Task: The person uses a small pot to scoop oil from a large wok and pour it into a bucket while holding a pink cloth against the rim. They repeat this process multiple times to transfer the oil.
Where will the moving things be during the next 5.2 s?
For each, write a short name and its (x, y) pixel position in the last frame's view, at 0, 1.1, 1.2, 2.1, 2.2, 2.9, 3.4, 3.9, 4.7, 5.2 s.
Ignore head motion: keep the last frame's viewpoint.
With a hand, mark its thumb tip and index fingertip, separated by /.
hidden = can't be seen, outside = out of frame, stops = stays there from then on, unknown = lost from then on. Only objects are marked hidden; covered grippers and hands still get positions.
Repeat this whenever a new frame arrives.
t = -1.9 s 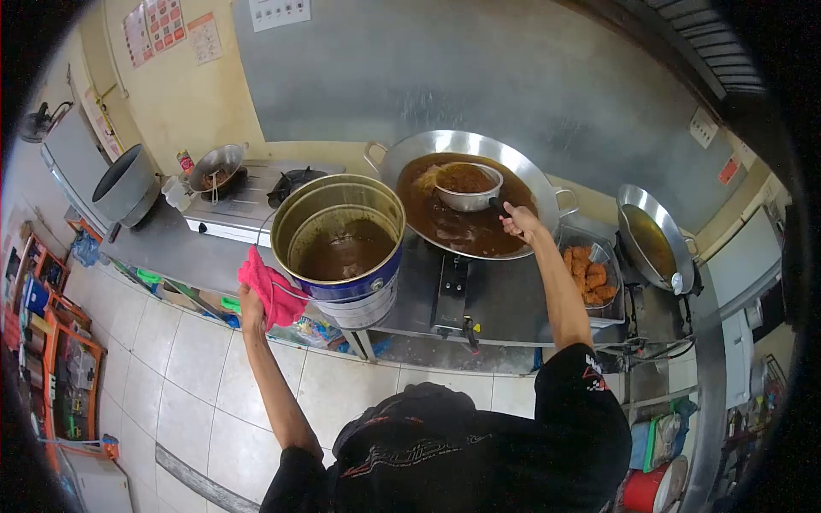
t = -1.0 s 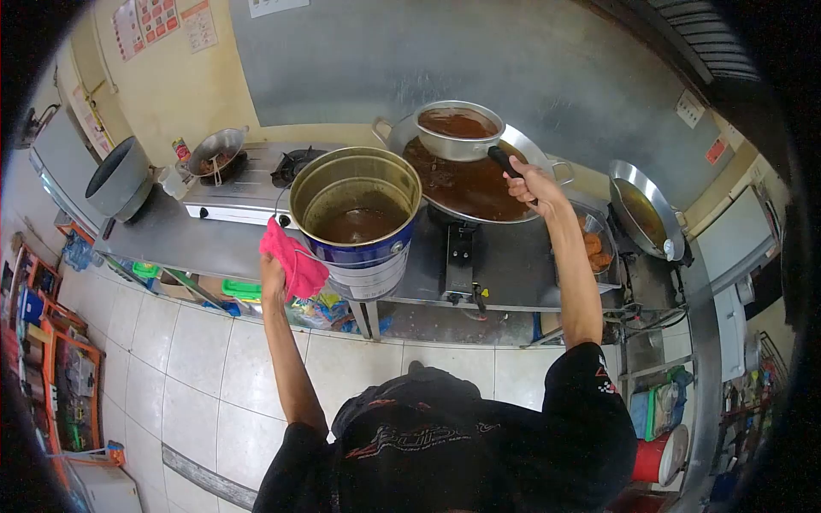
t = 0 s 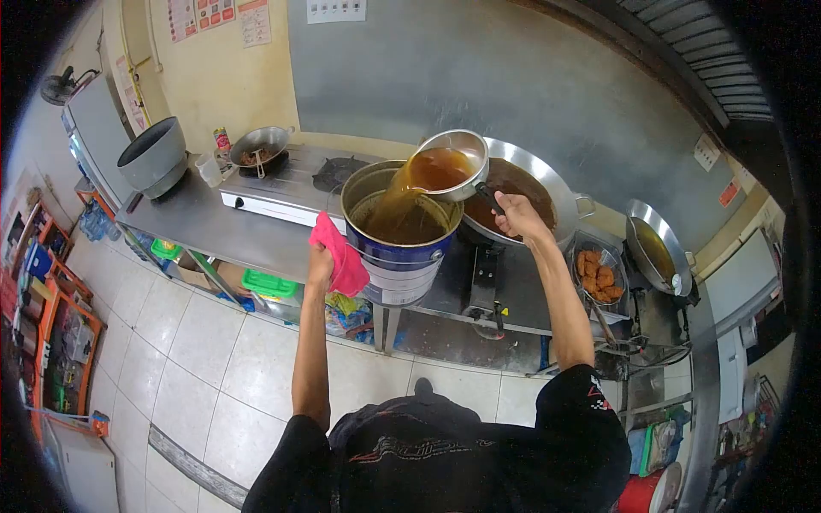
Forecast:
small metal pot with black handle: (450, 165) (411, 173) (412, 176) (545, 178) (537, 176) (514, 176) (517, 161) (484, 152) (440, 168) (431, 166)
pink cloth: (340, 256) (340, 255) (340, 255) (352, 254) (356, 252) (353, 249) (348, 253) (345, 251) (337, 257) (338, 255)
right hand: (500, 191)/(498, 212) (471, 210)/(483, 209) (472, 211)/(483, 211) (556, 196)/(559, 205) (552, 198)/(555, 207) (546, 193)/(543, 206) (552, 185)/(547, 200) (535, 183)/(533, 202) (493, 193)/(496, 215) (479, 200)/(491, 206)

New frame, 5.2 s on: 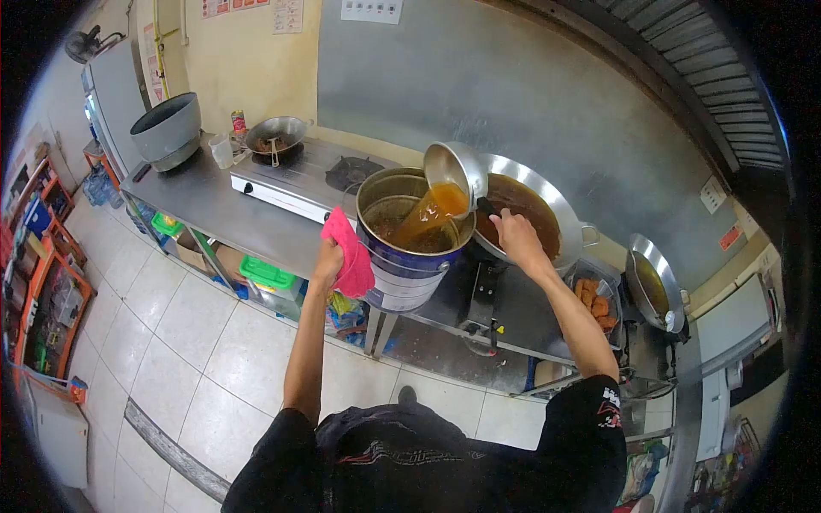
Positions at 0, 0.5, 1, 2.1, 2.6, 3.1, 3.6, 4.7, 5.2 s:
small metal pot with black handle: (454, 178) (441, 186) (535, 183) (524, 208) (526, 190) (533, 174) (499, 172) (491, 168) (460, 176)
pink cloth: (349, 254) (349, 257) (355, 258) (371, 249) (358, 253) stops
left hand: (351, 240)/(355, 235) (349, 246)/(355, 239) (353, 245)/(355, 239) (367, 235)/(371, 233) (353, 241)/(355, 239) stops
right hand: (496, 217)/(506, 225) (493, 226)/(504, 229) (562, 214)/(555, 228) (540, 219)/(543, 228) (553, 212)/(552, 224) (566, 202)/(563, 214) (541, 204)/(538, 220) (516, 212)/(518, 232) (501, 232)/(510, 238)

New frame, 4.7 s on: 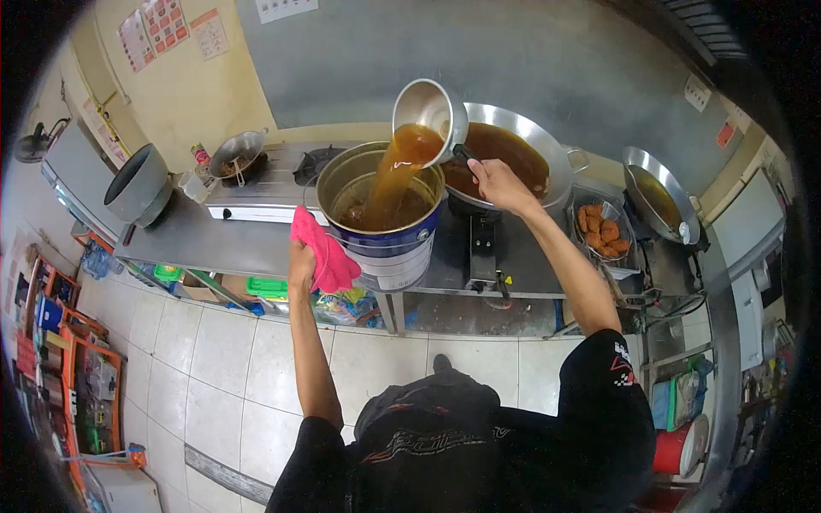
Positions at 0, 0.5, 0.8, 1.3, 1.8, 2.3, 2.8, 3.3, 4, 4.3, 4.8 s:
small metal pot with black handle: (430, 122) (397, 142) (400, 145) (517, 128) (505, 148) (492, 147) (484, 137) (457, 131) (438, 124) (430, 120) (415, 128)
pink cloth: (325, 253) (325, 252) (326, 249) (332, 245) (342, 228) (329, 238) (323, 241) stops
left hand: (319, 241)/(326, 235) (320, 237)/(322, 229) (321, 238)/(325, 230) (323, 233)/(326, 227) (332, 211)/(323, 200) (319, 228)/(323, 223) (314, 231)/(320, 227) (314, 229)/(318, 220) (317, 235)/(320, 223) stops
right hand: (471, 160)/(482, 181) (459, 187)/(474, 190) (470, 176)/(481, 181) (532, 153)/(532, 168) (521, 164)/(529, 180) (527, 164)/(527, 176) (528, 158)/(528, 174) (516, 155)/(516, 176) (497, 149)/(501, 173) (488, 147)/(494, 171) (467, 166)/(480, 187)

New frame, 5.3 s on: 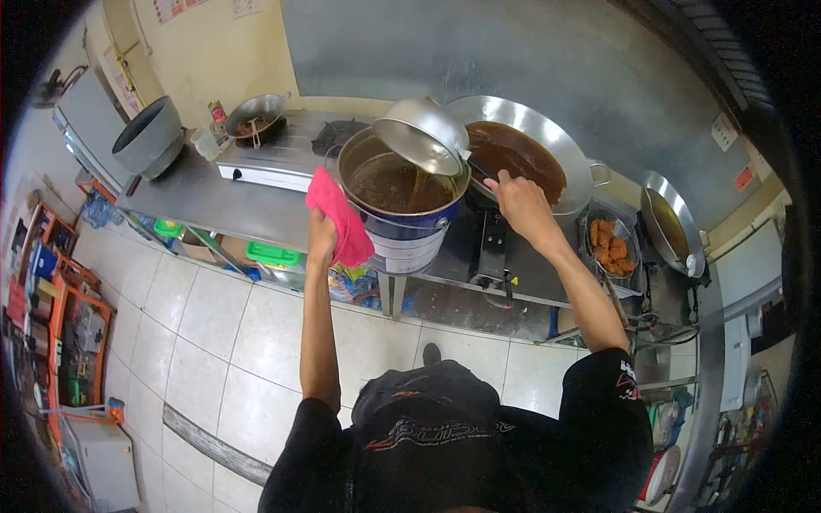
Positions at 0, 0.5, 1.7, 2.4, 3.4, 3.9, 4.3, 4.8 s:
small metal pot with black handle: (422, 136) (492, 117) (518, 149) (521, 116) (475, 121) (462, 117) (455, 111) (430, 116)
right hand: (492, 182)/(508, 187) (539, 153)/(536, 171) (553, 162)/(553, 177) (563, 143)/(561, 157) (536, 154)/(533, 178) (519, 151)/(520, 177) (510, 149)/(513, 178) (492, 172)/(505, 182)

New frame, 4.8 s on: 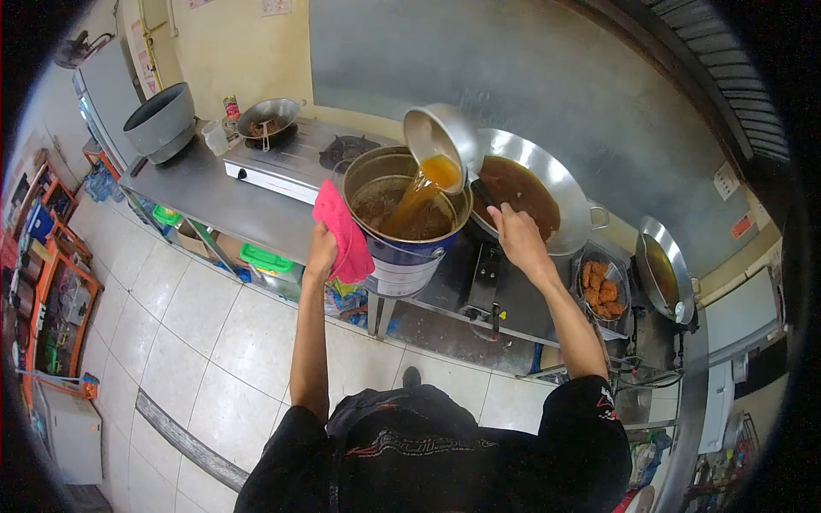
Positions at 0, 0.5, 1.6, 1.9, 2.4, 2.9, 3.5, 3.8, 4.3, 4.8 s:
small metal pot with black handle: (441, 147) (447, 144) (535, 186) (518, 186) (507, 172) (523, 155) (509, 158) (486, 158) (479, 149) (469, 135)
right hand: (495, 209)/(506, 221) (506, 201)/(510, 216) (547, 208)/(548, 224) (544, 204)/(545, 221) (544, 196)/(542, 211) (559, 184)/(555, 198) (556, 196)/(552, 213) (536, 197)/(532, 218) (525, 191)/(521, 217) (512, 196)/(516, 215)

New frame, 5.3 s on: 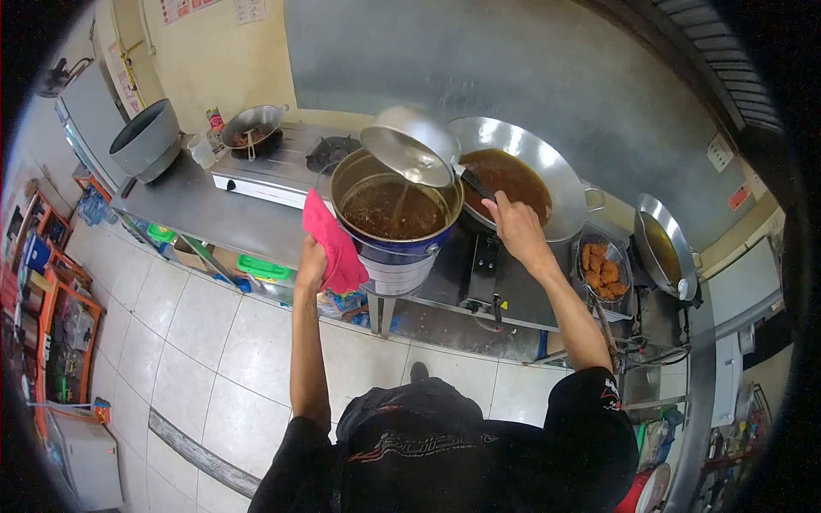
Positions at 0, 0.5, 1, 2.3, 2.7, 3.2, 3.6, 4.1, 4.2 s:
small metal pot with black handle: (410, 146) (522, 145) (527, 175) (514, 161) (510, 148) (468, 143) (462, 134) (452, 120) (447, 119)
right hand: (490, 203)/(505, 205) (554, 176)/(547, 193) (549, 201)/(556, 206) (551, 186)/(550, 200) (554, 181)/(552, 197) (518, 180)/(517, 201) (511, 178)/(510, 202) (501, 182)/(505, 203) (498, 186)/(504, 200)

